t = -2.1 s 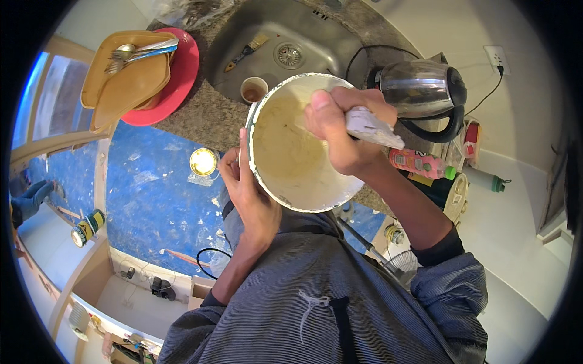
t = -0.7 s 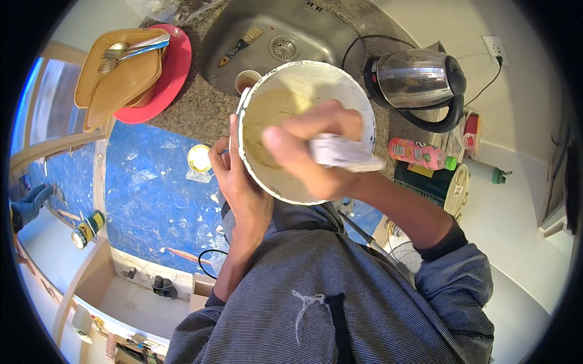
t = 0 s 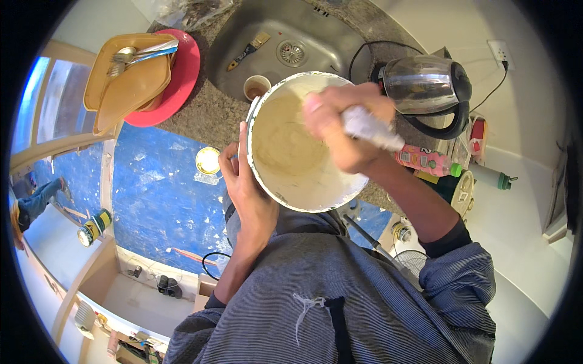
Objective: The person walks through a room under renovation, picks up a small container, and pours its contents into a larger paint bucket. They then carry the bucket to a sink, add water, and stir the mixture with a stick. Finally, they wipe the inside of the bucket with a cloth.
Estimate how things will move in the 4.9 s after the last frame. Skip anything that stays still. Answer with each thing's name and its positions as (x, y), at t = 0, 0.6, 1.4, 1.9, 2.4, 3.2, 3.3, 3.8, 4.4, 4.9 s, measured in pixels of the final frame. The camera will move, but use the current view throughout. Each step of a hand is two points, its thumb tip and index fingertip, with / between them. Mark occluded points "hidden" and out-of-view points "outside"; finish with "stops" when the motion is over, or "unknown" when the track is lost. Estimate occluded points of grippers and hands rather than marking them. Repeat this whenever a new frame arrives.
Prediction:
paint-stained wooden stirring stick: (351, 123) (339, 186) (354, 131) (344, 150) (328, 142) (369, 149) (359, 139) (361, 174) (367, 155) (368, 138)
right hand: (308, 104)/(328, 133) (294, 169)/(318, 191) (307, 126)/(323, 148) (291, 133)/(312, 161) (270, 120)/(304, 141) (315, 129)/(333, 152) (317, 116)/(329, 150) (313, 155)/(333, 174) (318, 136)/(342, 158) (323, 121)/(343, 146)

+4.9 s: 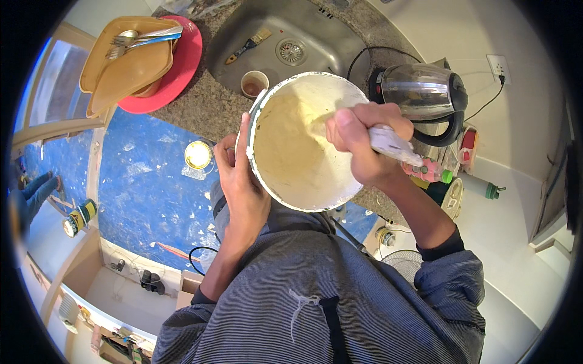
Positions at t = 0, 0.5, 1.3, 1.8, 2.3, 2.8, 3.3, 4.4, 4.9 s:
paint-stained wooden stirring stick: (372, 138) (349, 172) (349, 147) (322, 129) (355, 171) (372, 164) (350, 182) (347, 171) (363, 144)
right hand: (328, 118)/(346, 144) (299, 152)/(322, 176) (299, 139)/(315, 161) (257, 121)/(278, 140) (299, 141)/(317, 161) (326, 138)/(345, 168) (308, 154)/(331, 178) (300, 151)/(317, 172) (316, 123)/(336, 148)

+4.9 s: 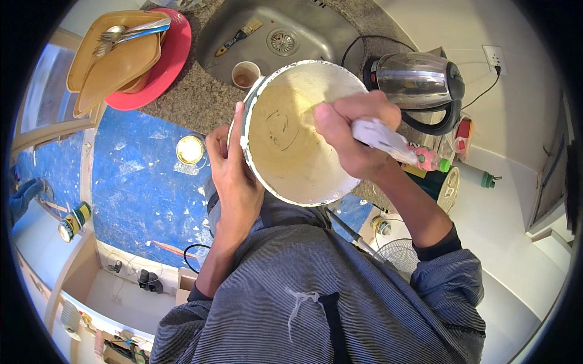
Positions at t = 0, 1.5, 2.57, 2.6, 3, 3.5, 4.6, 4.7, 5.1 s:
paint-stained wooden stirring stick: (363, 132) (304, 138) (356, 135) (352, 149) (362, 161) (337, 165) (364, 135) (360, 129) (338, 155)
right hand: (313, 110)/(334, 136) (254, 156)/(251, 134) (305, 128)/(321, 148) (301, 132)/(316, 151) (313, 139)/(323, 157) (282, 160)/(302, 173) (300, 130)/(326, 146) (298, 118)/(322, 140) (288, 135)/(303, 150)

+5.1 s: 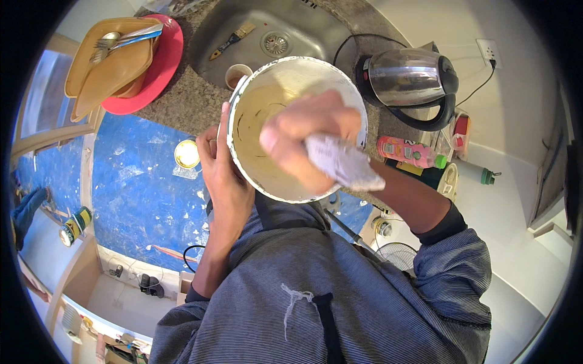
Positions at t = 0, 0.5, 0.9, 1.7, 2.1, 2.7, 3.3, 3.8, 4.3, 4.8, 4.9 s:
green and white paint bucket: (296, 130) (297, 130) (294, 129) (293, 132) (289, 137) (291, 169) (281, 159) (295, 154) (302, 168) (305, 178) (304, 179)
paint-stained wooden stirring stick: (323, 153) (348, 131) (344, 126) (315, 173) (319, 181) (316, 213) (302, 224) (314, 226) (333, 219) (317, 232) (323, 230)
left hand: (252, 152)/(227, 106) (253, 151)/(229, 104) (252, 151)/(227, 104) (230, 130)/(230, 121) (220, 117)/(225, 123) (223, 137)/(219, 144) (205, 125)/(204, 124) (228, 111)/(222, 124) (250, 138)/(231, 141) (262, 151)/(237, 147) (259, 149)/(232, 145)
right hand: (273, 134)/(288, 149) (286, 132)/(304, 150) (289, 117)/(314, 138) (329, 186)/(308, 162) (315, 186)/(323, 171) (310, 209)/(314, 200) (294, 218)/(305, 207) (304, 224)/(317, 210) (330, 218)/(342, 205) (319, 231)/(324, 223) (331, 225)/(327, 219)

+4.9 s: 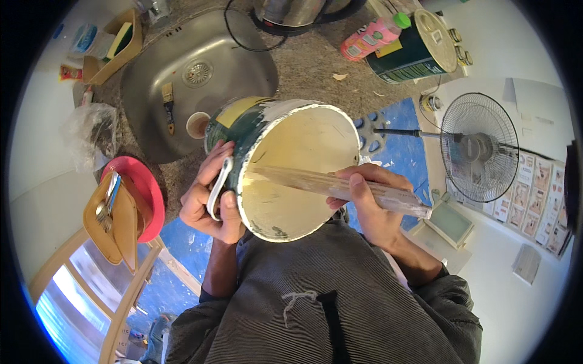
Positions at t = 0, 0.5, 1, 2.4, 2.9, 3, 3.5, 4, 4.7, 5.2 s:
green and white paint bucket: (287, 167) (288, 171) (296, 168) (289, 166) (297, 157) (299, 157) (286, 148) (264, 141) (252, 131) (269, 138)
paint-stained wooden stirring stick: (342, 188) (349, 193) (355, 203) (339, 202) (352, 190) (353, 184) (356, 194) (325, 189) (316, 173) (279, 120)
left hand: (228, 190)/(218, 198) (221, 195)/(219, 200) (227, 187)/(225, 194) (241, 188)/(236, 206) (240, 182)/(237, 195) (242, 184)/(238, 197) (208, 164)/(219, 182) (188, 157)/(199, 176) (177, 147)/(194, 164) (195, 149)/(207, 168)
right hand: (344, 180)/(339, 176) (341, 183)/(337, 171) (344, 195)/(341, 184) (338, 210)/(337, 196) (355, 196)/(357, 183) (358, 197)/(361, 184) (354, 190)/(356, 176) (317, 194)/(317, 182) (308, 182)/(296, 173) (231, 142)/(232, 131)

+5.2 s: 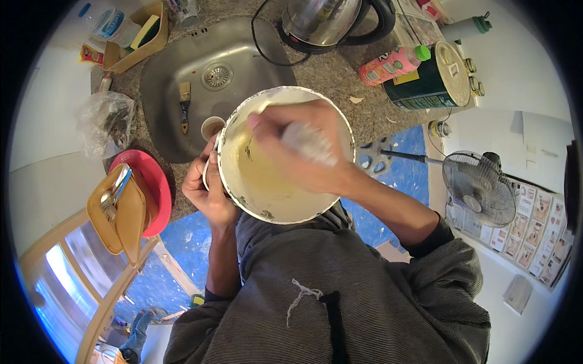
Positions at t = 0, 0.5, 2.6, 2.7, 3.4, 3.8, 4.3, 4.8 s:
paint-stained wooden stirring stick: (301, 143) (293, 167) (259, 146) (260, 147) (283, 139) (272, 170) (297, 129) (328, 124)
left hand: (212, 156)/(222, 176) (218, 152)/(224, 174) (215, 151)/(225, 171) (215, 151)/(225, 173) (212, 150)/(219, 176) (217, 149)/(221, 174) (219, 149)/(226, 170) (213, 141)/(225, 147)
right hand: (253, 158)/(255, 148) (248, 170)/(253, 166) (236, 151)/(244, 146) (238, 158)/(240, 151) (258, 163)/(258, 154) (244, 192)/(243, 182) (248, 140)/(266, 144) (274, 130)/(287, 132)

